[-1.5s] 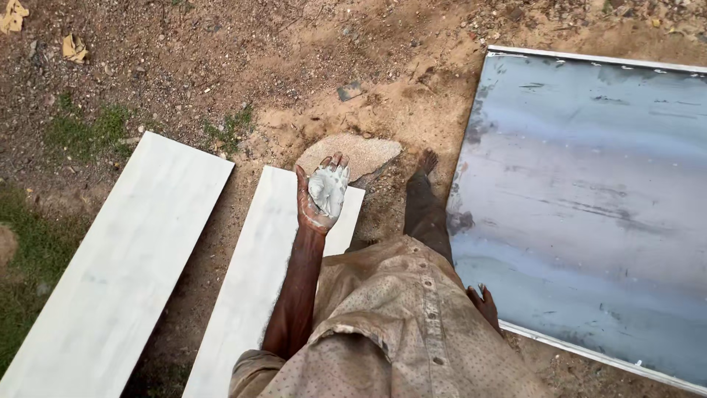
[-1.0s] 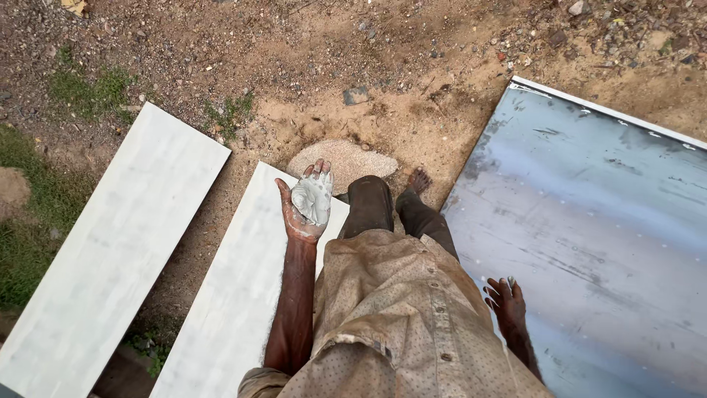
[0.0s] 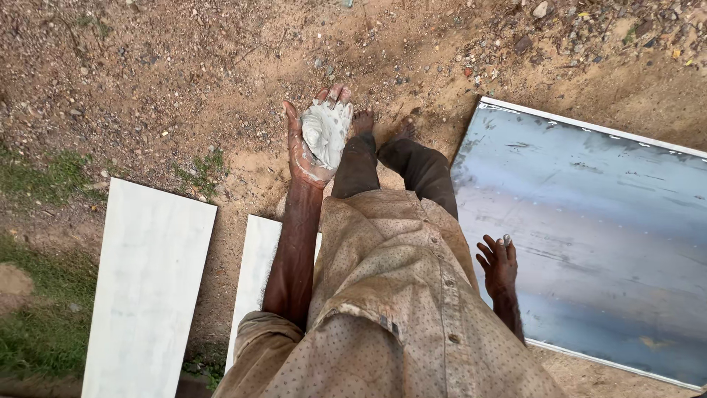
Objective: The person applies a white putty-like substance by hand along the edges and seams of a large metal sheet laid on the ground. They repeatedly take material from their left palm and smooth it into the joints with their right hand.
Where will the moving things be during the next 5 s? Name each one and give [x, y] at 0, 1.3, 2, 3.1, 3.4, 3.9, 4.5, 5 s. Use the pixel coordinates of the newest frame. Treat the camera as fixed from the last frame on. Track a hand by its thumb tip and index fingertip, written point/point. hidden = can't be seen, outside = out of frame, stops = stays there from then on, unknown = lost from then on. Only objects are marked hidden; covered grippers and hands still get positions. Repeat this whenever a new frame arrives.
lump of white-grey putty: [326, 132] outside outside outside outside outside [656, 103] [653, 103]
left hand: [282, 106]/[324, 92] outside outside outside outside outside/[671, 140] [643, 127]/[621, 101] [642, 126]/[622, 98]
right hand: [500, 236]/[502, 230] outside outside outside [705, 118]/[683, 140] [531, 30]/[508, 30] [442, 60]/[427, 56] [452, 72]/[434, 69]

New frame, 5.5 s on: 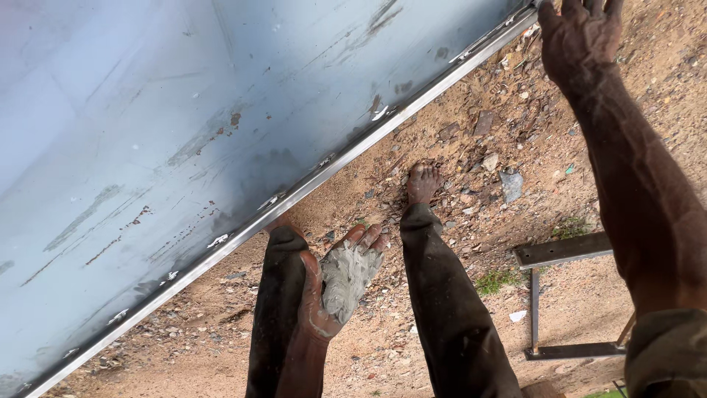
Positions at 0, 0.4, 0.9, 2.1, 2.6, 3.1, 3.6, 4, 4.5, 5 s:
lump of white-grey putty: [347, 279] [348, 277] [350, 276] [357, 276] [358, 275] [360, 273] [356, 277] [351, 275] [334, 276] [315, 268]
left hand: [300, 253]/[363, 228] [300, 255]/[364, 227] [303, 252]/[365, 226] [314, 248]/[373, 225] [315, 252]/[373, 228] [316, 248]/[374, 225] [310, 253]/[371, 224] [304, 255]/[366, 223] [286, 256]/[347, 222] [262, 255]/[317, 212]
right hand: [549, 16]/outside [545, 41]/outside [514, 51]/[539, 4] [488, 77]/[496, 38] [546, 45]/outside [566, 45]/[554, 23] [537, 47]/outside [510, 59]/[535, 12] [479, 87]/[491, 48] [440, 123]/[442, 79]

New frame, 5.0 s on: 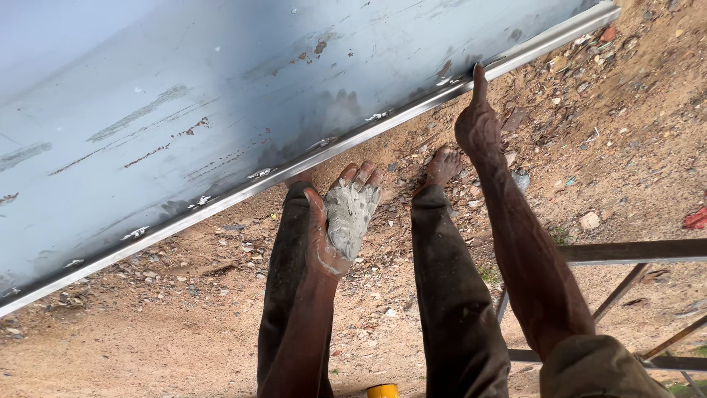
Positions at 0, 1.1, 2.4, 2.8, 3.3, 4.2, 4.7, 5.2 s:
lump of white-grey putty: [349, 217] [397, 223] [368, 226] [370, 223] [361, 224] [345, 225] [338, 222] [311, 213]
left hand: [304, 193]/[357, 165] [356, 198]/[406, 191] [322, 197]/[380, 176] [325, 194]/[383, 174] [315, 196]/[373, 174] [297, 198]/[355, 172] [285, 197]/[345, 170] [245, 189]/[324, 150]
right hand: [471, 112]/[485, 69] [436, 258]/[400, 229] [547, 62]/[564, 27] [564, 67]/[578, 31] [507, 83]/[561, 38] [472, 111]/[490, 80] [439, 132]/[453, 91] [413, 180]/[419, 134]

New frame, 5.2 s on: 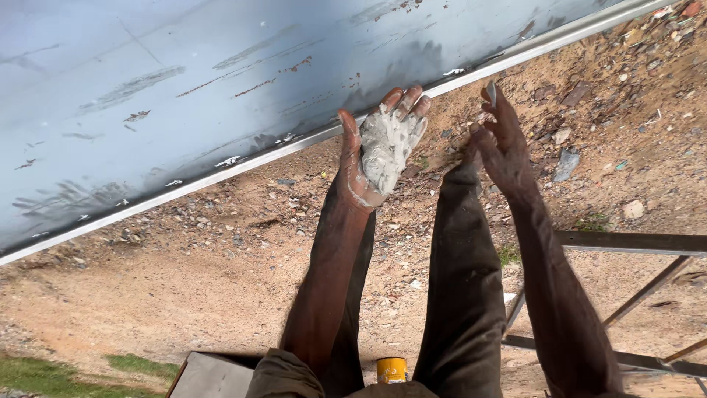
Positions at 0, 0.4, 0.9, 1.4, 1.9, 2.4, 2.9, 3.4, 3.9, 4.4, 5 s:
lump of white-grey putty: [388, 147] [440, 189] [413, 210] [333, 226] [337, 218] [339, 213] [335, 212] [330, 210] [323, 208] [320, 201] [369, 196]
left hand: [338, 116]/[404, 92] [396, 148]/[468, 132] [362, 175]/[430, 153] [305, 196]/[353, 190] [311, 188]/[358, 185] [312, 186]/[359, 182] [307, 185]/[357, 179] [299, 183]/[352, 175] [292, 179]/[344, 170] [288, 172]/[338, 161] [332, 158]/[390, 150]
right hand: [478, 131]/[489, 89] [465, 245]/[450, 183] [586, 217]/[542, 180] [609, 80]/[604, 48] [555, 66]/[576, 31] [571, 70]/[590, 37] [523, 90]/[571, 43] [495, 98]/[526, 67] [461, 119]/[478, 85] [412, 134]/[422, 94] [380, 252]/[377, 200]

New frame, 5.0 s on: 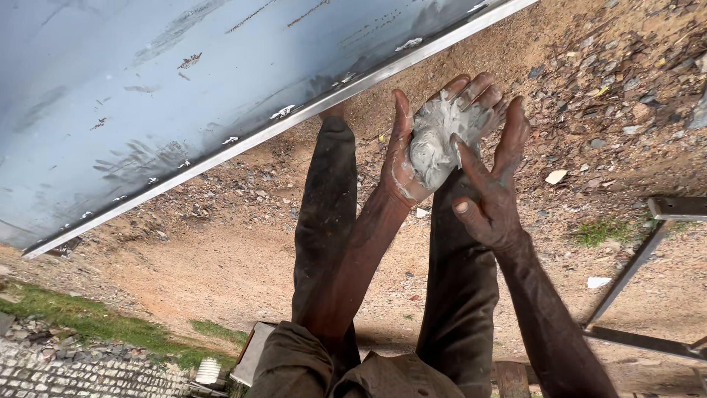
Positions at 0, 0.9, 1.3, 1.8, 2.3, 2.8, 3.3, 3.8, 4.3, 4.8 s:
lump of white-grey putty: [441, 138] [367, 156] [361, 162] [352, 157] [317, 157] [277, 154] [287, 156] [369, 202] [361, 202] [296, 210]
left hand: [395, 93]/[468, 78] [321, 124]/[383, 104] [313, 130]/[376, 110] [301, 130]/[366, 104] [266, 131]/[328, 102] [226, 126]/[290, 99] [230, 120]/[303, 93] [331, 168]/[393, 178] [316, 162]/[387, 155] [264, 182]/[322, 176]
right hand: [458, 202]/[452, 140] outside [627, 2]/outside [610, 12]/outside [539, 43]/outside [476, 78]/[499, 37] [407, 113]/[424, 73] [396, 246]/[382, 185] [457, 255]/[404, 229] [606, 68]/[605, 23]

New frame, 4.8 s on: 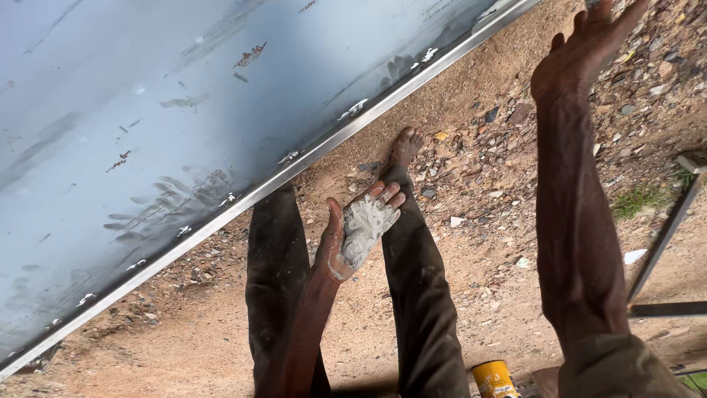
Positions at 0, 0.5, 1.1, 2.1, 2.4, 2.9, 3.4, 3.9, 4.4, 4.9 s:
lump of white-grey putty: [366, 228] [360, 222] [357, 215] [342, 218] [329, 218] [307, 222] [310, 196] [357, 202] [342, 204] [292, 224]
left hand: [327, 200]/[384, 184] [325, 195]/[378, 187] [322, 189]/[377, 179] [305, 195]/[363, 182] [289, 196]/[348, 180] [262, 201]/[326, 175] [248, 172]/[324, 139] [292, 167]/[376, 140] [269, 174]/[363, 135] [224, 200]/[313, 165]
right hand: [655, 19]/outside outside outside [493, 67]/[524, 31] [475, 88]/[492, 51] [435, 115]/[443, 77] [401, 178]/[404, 135] [389, 267]/[360, 214] [535, 209]/[483, 158] [532, 116]/[517, 75]

